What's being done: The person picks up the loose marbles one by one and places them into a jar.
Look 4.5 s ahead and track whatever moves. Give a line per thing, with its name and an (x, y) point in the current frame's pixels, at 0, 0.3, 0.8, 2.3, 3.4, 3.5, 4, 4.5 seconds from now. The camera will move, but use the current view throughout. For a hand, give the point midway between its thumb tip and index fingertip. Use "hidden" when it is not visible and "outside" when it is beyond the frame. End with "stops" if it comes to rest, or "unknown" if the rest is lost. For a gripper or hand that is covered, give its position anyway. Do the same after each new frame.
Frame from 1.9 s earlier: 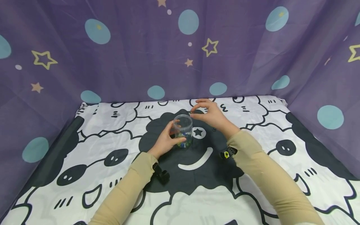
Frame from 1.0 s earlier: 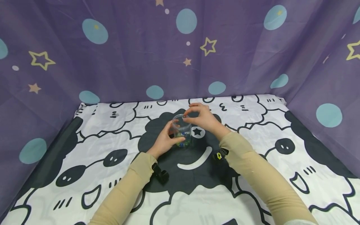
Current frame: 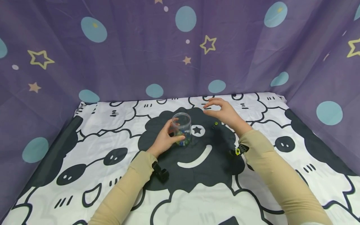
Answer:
right hand: (200, 110) (204, 110) (212, 111) (214, 120) (213, 124) (212, 124) (212, 123) (215, 121)

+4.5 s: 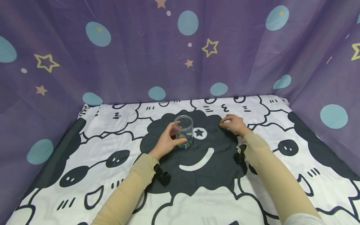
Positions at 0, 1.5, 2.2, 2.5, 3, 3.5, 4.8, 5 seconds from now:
yellow-green marble: (220, 124) (208, 111) (192, 112) (188, 115) hidden hidden hidden hidden
right hand: (217, 123) (204, 112) (188, 113) (184, 115) (182, 117) (185, 117) (205, 113) (210, 112)

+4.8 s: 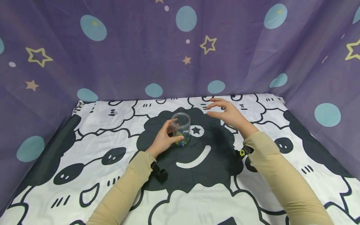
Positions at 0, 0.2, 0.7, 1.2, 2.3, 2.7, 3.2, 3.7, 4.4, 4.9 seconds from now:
right hand: (203, 111) (208, 110) (211, 114) (211, 117) (210, 121) (208, 122) (209, 124) (208, 126) stops

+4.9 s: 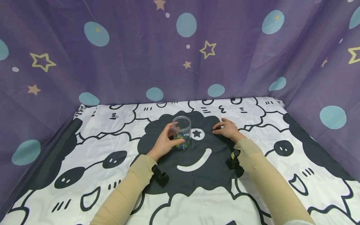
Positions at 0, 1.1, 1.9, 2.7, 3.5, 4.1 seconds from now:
clear glass marble: (213, 130) (214, 122) (207, 113) (192, 113) (185, 116) hidden
right hand: (209, 130) (209, 122) (203, 114) (188, 114) (181, 117) (187, 116)

